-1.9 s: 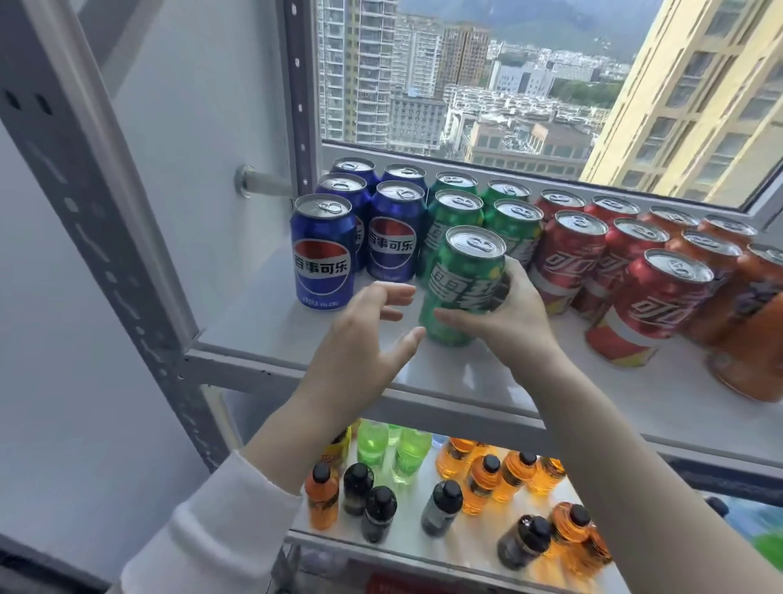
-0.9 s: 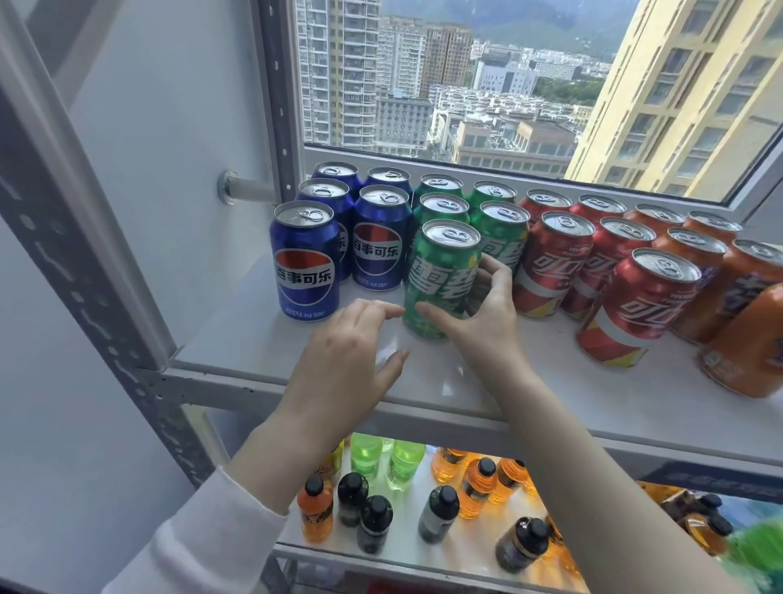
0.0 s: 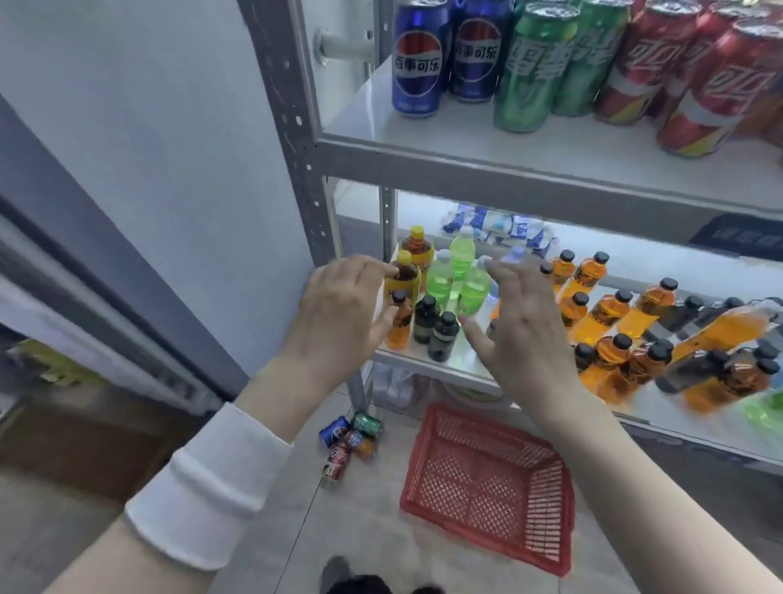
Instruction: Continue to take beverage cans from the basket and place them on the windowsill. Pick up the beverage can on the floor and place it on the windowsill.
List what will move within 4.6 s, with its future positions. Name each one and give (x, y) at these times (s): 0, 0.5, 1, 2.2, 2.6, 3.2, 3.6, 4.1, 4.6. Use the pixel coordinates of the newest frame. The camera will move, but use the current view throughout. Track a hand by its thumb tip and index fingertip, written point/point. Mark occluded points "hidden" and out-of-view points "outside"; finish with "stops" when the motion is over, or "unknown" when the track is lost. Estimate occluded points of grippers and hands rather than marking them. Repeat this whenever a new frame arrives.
red Coca-Cola can: (336, 463) (336, 463) (336, 463) (321, 470) (291, 457) (342, 394) (454, 319) (577, 159) (645, 105)
orange Fanta can: (361, 445) (361, 445) (361, 445) (350, 456) (329, 452) (407, 394) (551, 329) (689, 185) outside
left hand: (388, 313)/(386, 278) (216, 413)/(217, 381) (268, 464)/(266, 453) (327, 476)/(321, 470) (301, 460)/(298, 452) (356, 399)/(348, 372) (480, 331)/(462, 292) (604, 179)/(588, 138) (690, 124)/(639, 83)
right hand: (462, 317)/(490, 268) (305, 448)/(332, 403) (329, 456)/(354, 433) (346, 466)/(356, 465) (321, 469)/(330, 466) (389, 419)/(413, 389) (513, 358)/(548, 319) (631, 217)/(681, 188) (718, 166)/(778, 132)

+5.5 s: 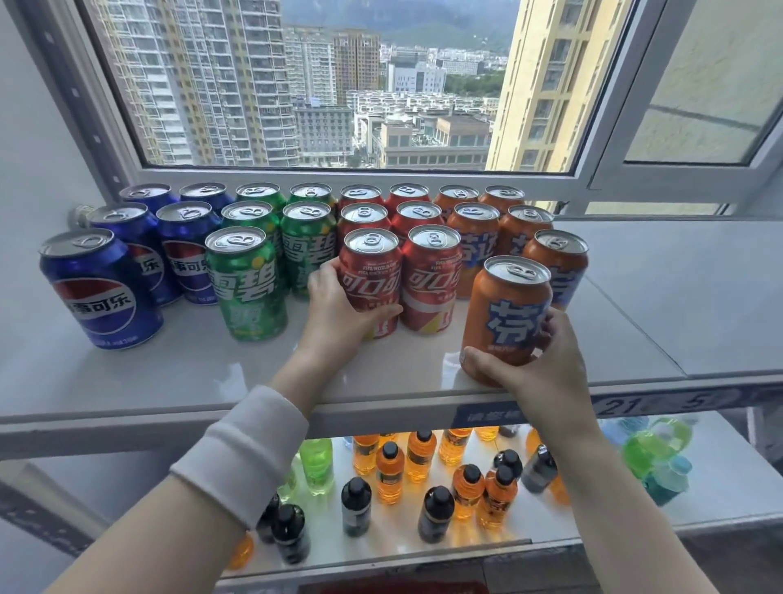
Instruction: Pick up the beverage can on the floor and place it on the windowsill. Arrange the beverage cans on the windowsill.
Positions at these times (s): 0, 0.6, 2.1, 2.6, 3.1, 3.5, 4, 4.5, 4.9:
orange Fanta can: (505, 321) (491, 301) (490, 280) stops
left hand: (399, 308)/(350, 257) (427, 270)/(409, 207) (447, 283)/(459, 227) (452, 280)/(463, 217) (292, 417)/(287, 367) outside outside outside outside
right hand: (461, 353)/(515, 304) (456, 328)/(527, 291) (479, 303)/(524, 283) (480, 302)/(529, 285) (351, 431)/(380, 389) outside outside outside outside

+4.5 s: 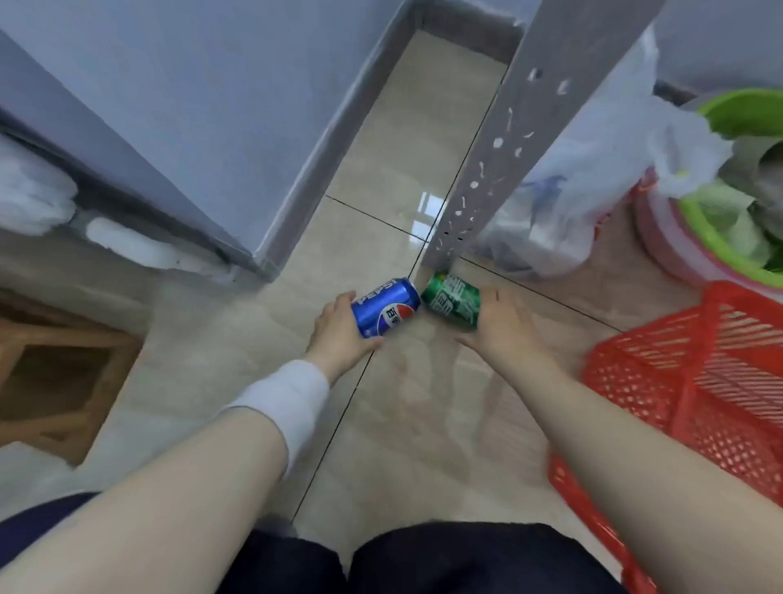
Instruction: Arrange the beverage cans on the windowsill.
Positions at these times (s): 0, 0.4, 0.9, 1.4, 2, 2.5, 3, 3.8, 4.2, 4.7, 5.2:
blue Pepsi can: (385, 307) (388, 308) (419, 376) hidden hidden hidden hidden hidden hidden hidden hidden
green Sprite can: (454, 300) (450, 299) (615, 417) hidden hidden hidden hidden hidden hidden hidden hidden
left hand: (383, 342)/(351, 293) (395, 335)/(371, 314) (447, 426)/(398, 394) unknown
right hand: (450, 333)/(481, 293) (453, 319)/(470, 288) (587, 448)/(601, 424) unknown

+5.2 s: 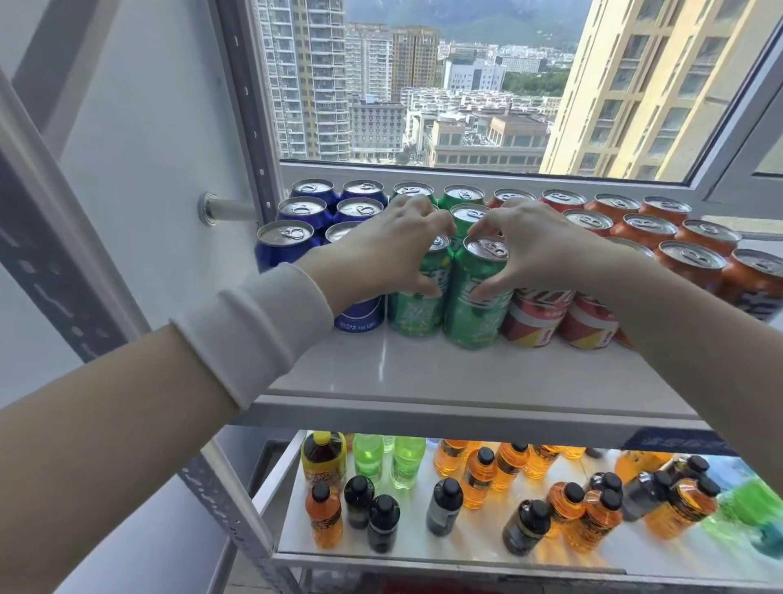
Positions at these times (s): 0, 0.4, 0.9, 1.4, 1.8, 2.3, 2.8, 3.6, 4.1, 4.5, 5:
blue Pepsi can: (358, 294) (358, 294) (358, 294) (344, 273) (349, 288) (356, 294) stops
left hand: (444, 292)/(456, 226) (442, 290)/(454, 228) (350, 236)/(346, 172) (312, 274)/(292, 210) (308, 284)/(292, 214) (319, 201)/(297, 178) (317, 219)/(306, 202) (316, 178)/(299, 167) (326, 198)/(315, 178) (323, 196)/(311, 185) (404, 195)/(396, 163)
right hand: (463, 299)/(462, 236) (458, 290)/(465, 232) (422, 242)/(434, 179) (324, 272)/(334, 211) (325, 282)/(337, 216) (327, 215)/(349, 179) (330, 228)/(346, 195) (333, 191)/(350, 170) (340, 206)/(348, 179) (339, 206)/(341, 181) (427, 224)/(428, 197)

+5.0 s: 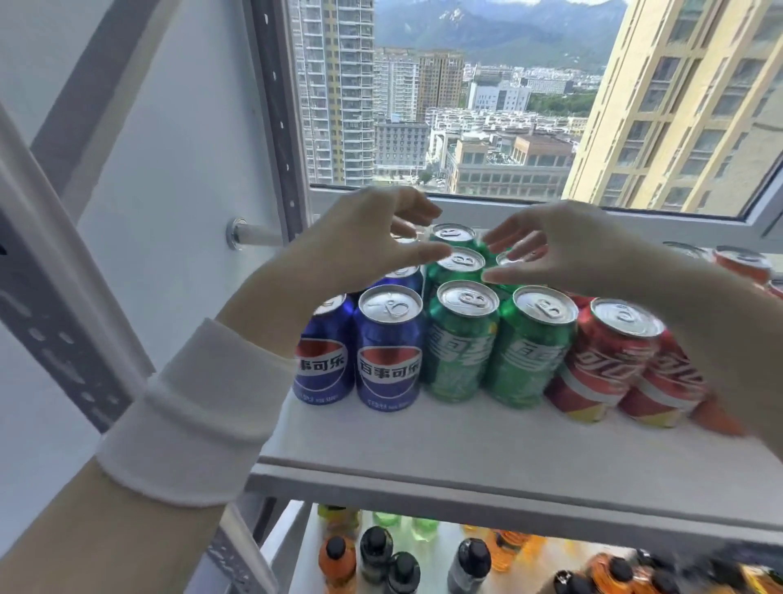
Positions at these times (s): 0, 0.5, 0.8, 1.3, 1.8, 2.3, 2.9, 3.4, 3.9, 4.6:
green Sprite can: (460, 342) (457, 343) (459, 358) (461, 363) (463, 372) stops
green Sprite can: (531, 347) (527, 349) (534, 364) (537, 369) stops
left hand: (455, 254)/(443, 213) (500, 333)/(479, 277) (506, 346)/(479, 291) (518, 331)/(484, 292) (490, 281)/(477, 247) (493, 292)/(474, 259) (483, 243)/(469, 221) (473, 255)/(476, 231) (476, 260)/(478, 237) (688, 322)/(651, 278)
right hand: (478, 284)/(476, 248) (523, 333)/(523, 274) (528, 346)/(526, 289) (531, 334)/(528, 282) (500, 282)/(504, 238) (505, 293)/(508, 255) (507, 241)/(515, 220) (491, 255)/(493, 223) (493, 262)/(492, 233) (684, 332)/(666, 285)

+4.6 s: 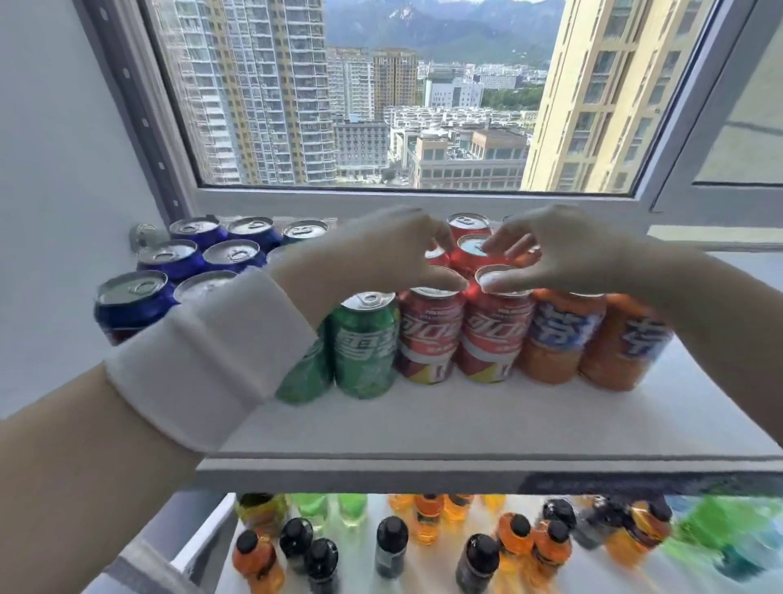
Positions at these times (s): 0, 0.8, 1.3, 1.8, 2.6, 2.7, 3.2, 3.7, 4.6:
red Coca-Cola can: (429, 331) (431, 339) (431, 349) stops
left hand: (471, 281)/(459, 246) (473, 312)/(463, 277) (458, 251)/(441, 226) (454, 266)/(441, 233) (440, 233)/(427, 214) (432, 227)/(423, 201) (441, 237)/(433, 216) (446, 241)/(433, 223) (617, 310)/(589, 259)
right hand: (476, 291)/(475, 251) (494, 311)/(483, 270) (475, 253)/(477, 220) (468, 264)/(465, 230) (465, 225)/(469, 209) (460, 227)/(466, 204) (457, 237)/(457, 211) (458, 240)/(456, 216) (648, 308)/(641, 260)

